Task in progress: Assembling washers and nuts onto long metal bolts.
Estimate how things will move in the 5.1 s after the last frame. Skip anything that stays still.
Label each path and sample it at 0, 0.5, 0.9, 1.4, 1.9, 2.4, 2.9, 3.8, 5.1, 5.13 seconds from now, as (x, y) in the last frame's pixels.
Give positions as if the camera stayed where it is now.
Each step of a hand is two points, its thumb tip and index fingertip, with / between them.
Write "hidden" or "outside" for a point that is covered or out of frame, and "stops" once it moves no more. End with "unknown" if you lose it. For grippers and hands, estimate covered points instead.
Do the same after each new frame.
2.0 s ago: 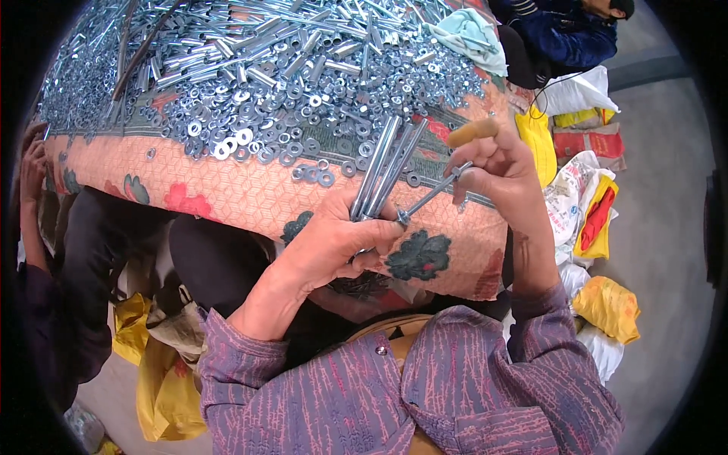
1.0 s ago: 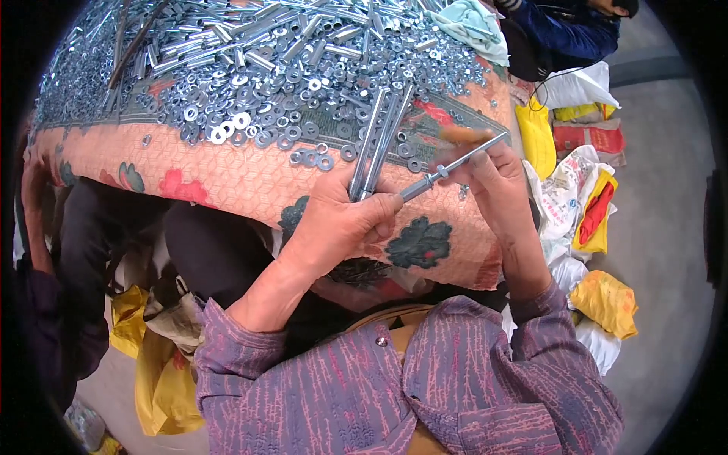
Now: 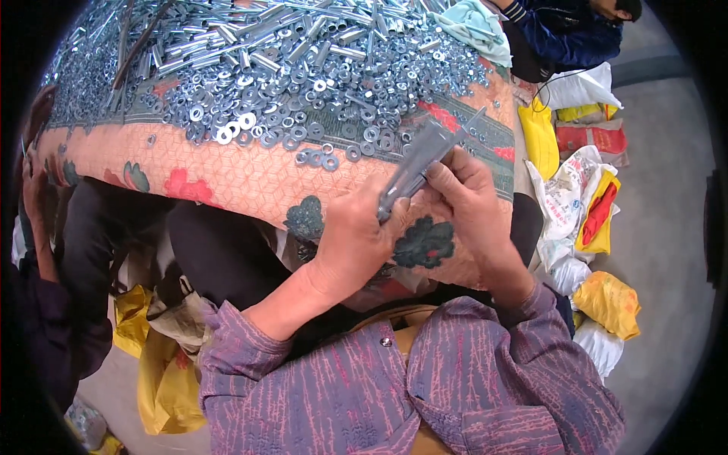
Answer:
bunch of long metal bolts: (409, 171) (364, 139) (356, 135) (365, 137) (391, 153) (376, 149) (377, 149) (382, 146) (373, 142) (368, 139)
long metal bolt with sleeve: (430, 163) (365, 278) hidden hidden hidden hidden hidden hidden hidden hidden
long metal bolt with sleeve: hidden hidden (373, 131) (387, 143) (415, 169) (412, 164) (411, 163) (440, 170) (434, 169) (429, 164)
left hand: (406, 202)/(395, 196) (387, 184)/(382, 163) (377, 171)/(379, 161) (380, 174)/(380, 172) (395, 193)/(395, 190) (393, 190)/(392, 186) (389, 193)/(391, 190) (397, 193)/(399, 191) (393, 191)/(391, 195) (389, 188)/(387, 193)
right hand: (433, 168)/(418, 166) (430, 184)/(424, 173) (433, 148)/(439, 142) (409, 137)/(414, 129) (473, 122)/(463, 125) (476, 106)/(472, 93) (473, 109)/(467, 108) (452, 161)/(440, 153) (487, 150)/(446, 142) (480, 157)/(441, 150)

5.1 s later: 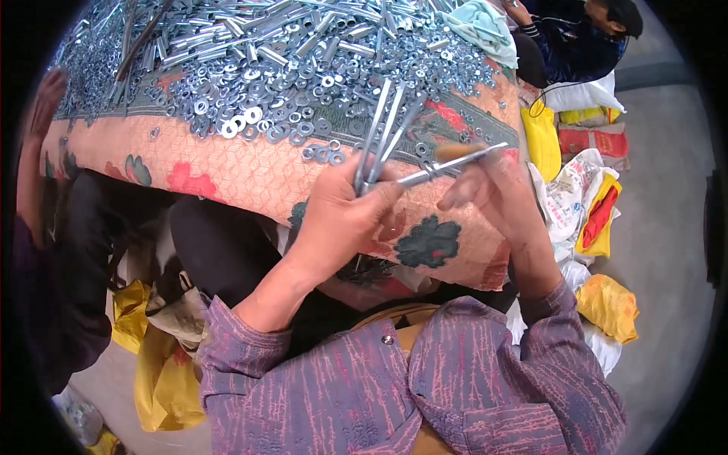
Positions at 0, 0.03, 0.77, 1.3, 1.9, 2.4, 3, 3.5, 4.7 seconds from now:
bunch of long metal bolts: (381, 139) (376, 136) (365, 149) (381, 149) (386, 144) (397, 157) (414, 175) (414, 171) (401, 161)
long metal bolt with sleeve: hidden hidden hidden hidden hidden (420, 165) (433, 187) (435, 186) (432, 174)
left hand: (399, 189)/(397, 193) (396, 186)/(394, 191) (388, 165)/(394, 160) (385, 162)/(404, 163) (389, 166)/(407, 166) (412, 190)/(417, 180) (418, 210)/(423, 197) (421, 208)/(426, 194) (414, 197)/(416, 191)
right hand: (494, 150)/(453, 141) (487, 157)/(448, 149) (447, 182)/(439, 177) (475, 130)/(481, 128) (455, 126)/(458, 124) (457, 124)/(457, 112) (493, 131)/(478, 129) (489, 143)/(490, 135) (491, 114)/(484, 106)

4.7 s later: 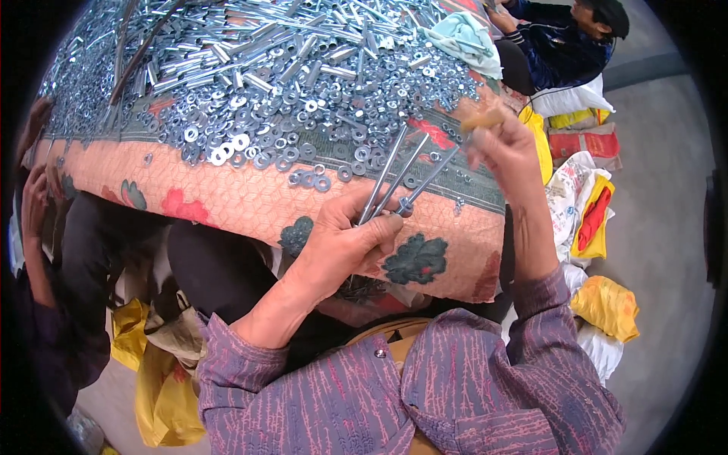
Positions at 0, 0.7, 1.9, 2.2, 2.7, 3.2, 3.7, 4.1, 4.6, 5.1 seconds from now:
bunch of long metal bolts: (386, 182) (401, 202) (375, 170) (364, 161) (375, 172) (405, 192) (370, 169) (377, 173) (389, 181) (402, 195)
long metal bolt with sleeve: (416, 193) (429, 217) (443, 188) (432, 177) (436, 192) (436, 199) hidden hidden hidden hidden
long metal bolt with sleeve: hidden hidden hidden hidden hidden hidden hidden (389, 175) (407, 185) (422, 202)
left hand: (399, 217)/(402, 211) (405, 235)/(413, 236) (399, 211)/(389, 215) (398, 210)/(385, 216) (398, 216)/(387, 221) (402, 228)/(390, 224) (383, 198)/(392, 182) (383, 198)/(392, 199) (395, 212)/(399, 202) (400, 226)/(404, 216)
right hand: (476, 129)/(469, 121) (481, 174)/(472, 154) (475, 172)/(450, 157) (476, 168)/(442, 159) (483, 167)/(440, 158) (440, 193)/(420, 189) (441, 217)/(430, 199) (432, 173)/(436, 162) (445, 151)/(450, 142) (486, 159)/(477, 151)

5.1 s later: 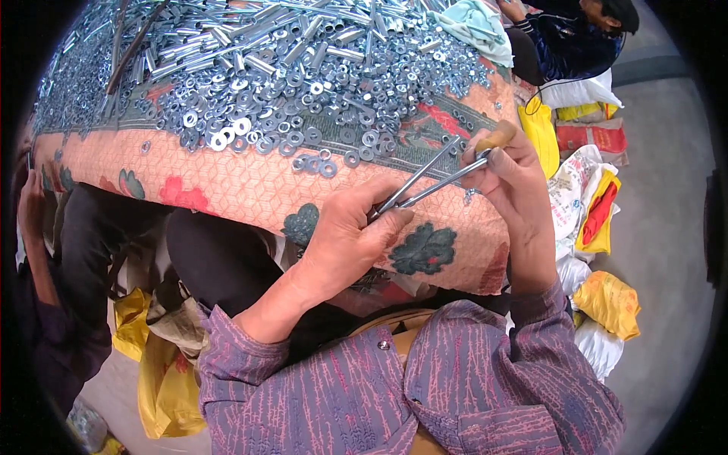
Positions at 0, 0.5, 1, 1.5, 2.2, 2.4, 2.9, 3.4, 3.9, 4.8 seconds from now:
bunch of long metal bolts: (409, 182) (402, 172) (394, 167) (393, 171) (401, 178) (401, 177) (392, 165) (388, 163) stops
long metal bolt with sleeve: (430, 190) (432, 187) (428, 175) (420, 181) (430, 188) (429, 189) (463, 173) (449, 177) (444, 175) (437, 175)
left hand: (407, 215)/(411, 204) (412, 214)/(414, 205) (405, 205)/(404, 197) (402, 202)/(399, 203) (406, 212)/(409, 212) (407, 214)/(413, 214) (406, 200)/(408, 202) (401, 199)/(395, 203) stops
right hand: (498, 147)/(488, 139) (497, 140)/(505, 107) (466, 100)/(474, 90) (478, 129)/(469, 122) (482, 152)/(473, 136) (484, 151)/(476, 134) (488, 163)/(476, 146) (473, 166)/(454, 144) (492, 155)/(447, 151) (485, 168)/(443, 161)

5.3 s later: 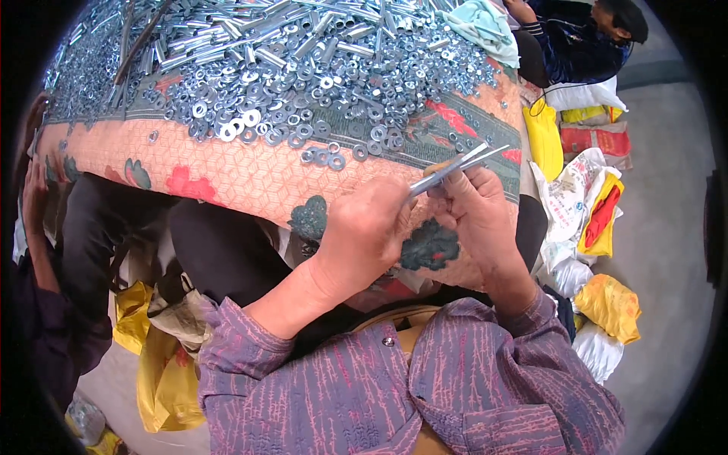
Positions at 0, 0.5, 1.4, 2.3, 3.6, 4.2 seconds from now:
bunch of long metal bolts: (430, 180) (375, 139) (374, 143) (401, 159) (432, 188) (434, 241)
small metal washer: hidden hidden hidden (451, 132) (471, 142) (465, 190)
left hand: (408, 201)/(403, 198) (371, 159)/(381, 163) (370, 157)/(380, 161) (393, 177)/(393, 182) (413, 206)/(420, 208) (422, 253)/(429, 259)
right hand: (452, 172)/(433, 176) (446, 179)/(431, 150) (451, 140)/(448, 132) (453, 139)/(463, 128) (478, 141)/(483, 133) (474, 185)/(482, 186)

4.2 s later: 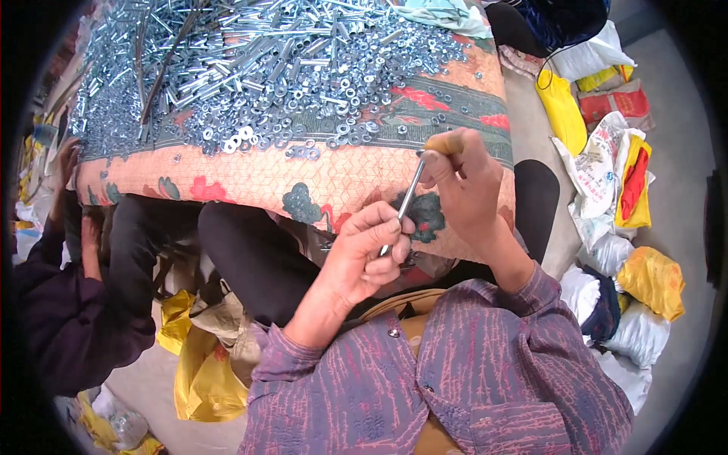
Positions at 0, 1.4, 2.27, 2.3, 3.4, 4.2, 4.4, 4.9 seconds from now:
bunch of long metal bolts: (404, 207) (343, 228) (378, 217) (382, 216) (436, 200) (405, 191) (397, 194) (429, 203)
small metal washer: (422, 155) (339, 239) (373, 227) (377, 226) (409, 221) (397, 206) (389, 207) (414, 221)
small metal nut: hidden hidden (405, 162) (407, 168) (433, 202) (404, 193) (397, 194) (422, 212)
left hand: (394, 219)/(402, 225) (343, 245)/(344, 245) (370, 231)/(370, 237) (374, 231)/(373, 237) (393, 224)/(401, 207) (387, 215)/(402, 230) (389, 216)/(403, 232) (397, 220)/(408, 237)
right hand: (428, 149)/(439, 148) (409, 133)/(401, 107) (414, 165)/(405, 160) (415, 168)/(406, 161) (424, 223)/(428, 202) (445, 176)/(432, 155) (441, 177)/(428, 157) (441, 179)/(417, 161)

